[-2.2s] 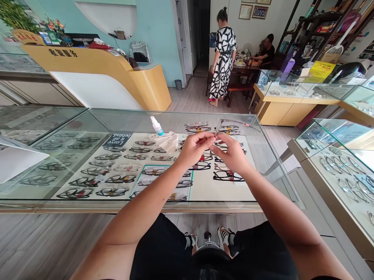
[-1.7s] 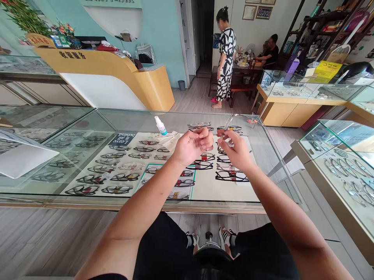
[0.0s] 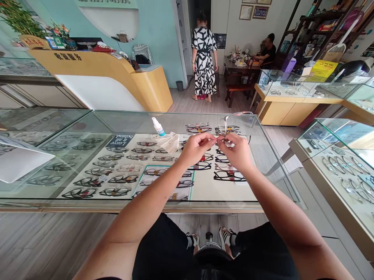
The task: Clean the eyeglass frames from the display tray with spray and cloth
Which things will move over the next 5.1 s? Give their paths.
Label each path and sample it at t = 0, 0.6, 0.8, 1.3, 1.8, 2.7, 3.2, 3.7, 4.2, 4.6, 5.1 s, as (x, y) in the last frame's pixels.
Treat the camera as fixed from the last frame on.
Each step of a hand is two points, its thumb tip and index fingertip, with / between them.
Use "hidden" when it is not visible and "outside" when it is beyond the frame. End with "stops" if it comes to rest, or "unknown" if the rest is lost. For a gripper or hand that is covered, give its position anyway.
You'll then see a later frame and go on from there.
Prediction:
thin metal eyeglasses with pink tips: (227, 134) (228, 132) (228, 132) (225, 130) (223, 133) (230, 129) (228, 130) (220, 135) (216, 140) (214, 140) (224, 131)
small white spray bottle: (158, 127) (158, 127) (158, 127) (158, 127) (158, 127) (167, 124) (171, 122) (189, 137) (198, 140) (202, 139) (207, 140)
right hand: (219, 141)/(217, 144) (222, 141)/(221, 144) (222, 141)/(220, 143) (218, 137)/(217, 140) (215, 140)/(218, 143) (232, 128)/(220, 135) (225, 135)/(222, 145) (218, 139)/(212, 148) (214, 142)/(207, 152) (213, 142)/(207, 152) (224, 132)/(215, 138)

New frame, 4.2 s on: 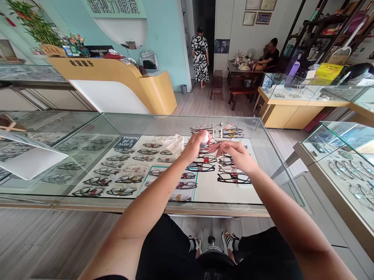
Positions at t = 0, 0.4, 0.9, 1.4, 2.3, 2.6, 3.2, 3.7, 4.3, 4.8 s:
thin metal eyeglasses with pink tips: (220, 142) (218, 142) (228, 133) (231, 131) (229, 133) (228, 134) (230, 134) (235, 131) (224, 141) (218, 142)
small white spray bottle: (204, 142) (207, 140) (212, 142) hidden hidden (151, 131) stops
cream cleaning cloth: (174, 144) (174, 144) (174, 144) (174, 144) (174, 144) (176, 145) (171, 136) (203, 136) (213, 136) (212, 140)
left hand: (207, 130)/(209, 143) (209, 134)/(208, 143) (215, 142)/(211, 150) unknown
right hand: (218, 144)/(211, 153) (217, 144)/(211, 153) (228, 134)/(219, 140) (232, 133)/(222, 137) (227, 136)/(223, 148) (226, 138)/(223, 152) (229, 136)/(221, 142) (237, 131)/(228, 137) (222, 141)/(218, 150) (218, 146)/(215, 156)

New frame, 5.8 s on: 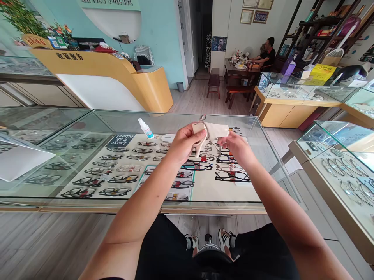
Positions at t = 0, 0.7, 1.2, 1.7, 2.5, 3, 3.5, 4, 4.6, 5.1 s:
thin metal eyeglasses with pink tips: (206, 138) (200, 137) (202, 138) (204, 139) (204, 139) (203, 139) (212, 140) (211, 140) (212, 140) (215, 141)
left hand: (209, 132)/(205, 131) (201, 126)/(196, 124) (202, 127)/(197, 125) (205, 130)/(200, 128) (205, 130)/(201, 128) (204, 129)/(199, 126) (214, 135)/(210, 133) (212, 134)/(209, 132) (214, 134)/(209, 134) (216, 142)/(214, 131)
right hand: (225, 137)/(223, 143) (237, 127)/(238, 140) (238, 129)/(241, 141) (228, 148)/(233, 141) (231, 157)/(238, 143) (219, 145)/(236, 148) (216, 144)/(214, 147) (222, 142)/(223, 150) (214, 144)/(214, 148) (215, 145)/(214, 150)

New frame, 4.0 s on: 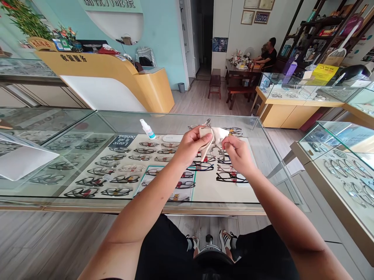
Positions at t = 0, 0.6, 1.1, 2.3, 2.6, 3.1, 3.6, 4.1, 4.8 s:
thin metal eyeglasses with pink tips: (213, 141) (213, 141) (217, 141) (220, 138) (219, 139) (219, 139) (223, 138) (221, 138) (215, 140)
cream cleaning cloth: (212, 138) (211, 138) (212, 138) (214, 135) (218, 135) (216, 135) (219, 133) (220, 133) (214, 138)
left hand: (214, 135)/(211, 133) (216, 135)/(211, 135) (218, 143)/(215, 132) (219, 141)/(208, 137) (216, 142)/(207, 134) (218, 138)/(212, 131) (218, 146)/(211, 131) (214, 145)/(210, 130) (216, 138)/(208, 136)
right hand: (224, 142)/(224, 151) (216, 145)/(216, 148) (217, 145)/(216, 150) (218, 144)/(217, 151) (221, 142)/(219, 148) (219, 143)/(218, 150) (222, 140)/(219, 147) (222, 140)/(219, 147) (215, 145)/(213, 150)

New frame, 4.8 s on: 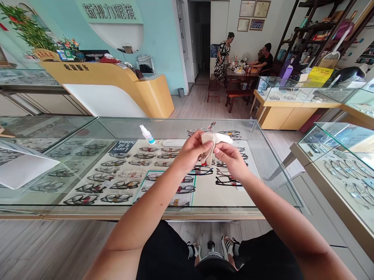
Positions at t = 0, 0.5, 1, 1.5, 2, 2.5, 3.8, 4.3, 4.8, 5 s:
left hand: (214, 142)/(206, 141) (212, 143)/(214, 136) (210, 138)/(214, 138) (211, 137)/(211, 143) (218, 144)/(212, 140) (213, 140)/(209, 145) (217, 144)/(210, 143) (207, 136)/(209, 144) (219, 147)/(209, 145) (209, 137)/(204, 147)
right hand: (214, 149)/(212, 154) (215, 148)/(212, 154) (216, 146)/(212, 153) (215, 148)/(210, 154) (214, 149)/(211, 156) (212, 155)/(210, 161) (211, 155)/(209, 160) (215, 152)/(211, 155) (213, 155)/(209, 163) (214, 154)/(211, 162)

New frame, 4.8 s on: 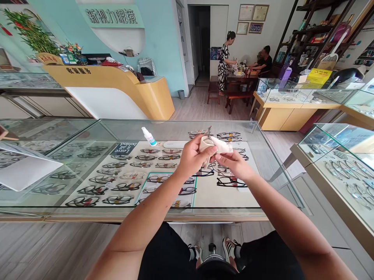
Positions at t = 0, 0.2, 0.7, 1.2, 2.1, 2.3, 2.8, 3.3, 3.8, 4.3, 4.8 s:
thin metal eyeglasses with pink tips: (212, 146) (211, 148) (211, 147) (214, 145) (228, 138) (226, 140) (219, 141) (222, 141) (223, 141) (226, 138) (223, 140)
cream cleaning cloth: (214, 145) (214, 146) (213, 147) (214, 145) (212, 147) (213, 157) (214, 156) (215, 155) (218, 154) (220, 152) (219, 159)
left hand: (220, 148)/(211, 147) (210, 138)/(205, 149) (218, 146)/(208, 148) (222, 151)/(213, 144) (211, 139)/(216, 144) (219, 146)/(223, 152) (220, 145)/(220, 154) (226, 154)/(223, 153) (231, 161)/(226, 151) (230, 159)/(227, 148) (220, 146)/(222, 147)
right hand: (215, 156)/(210, 164) (215, 155)/(212, 163) (215, 155)/(212, 164) (217, 152)/(215, 160) (233, 140)/(226, 147) (230, 141)/(223, 148) (222, 147)/(213, 147) (222, 147)/(212, 150) (226, 144)/(219, 145) (228, 141)/(221, 142) (223, 146)/(216, 148)

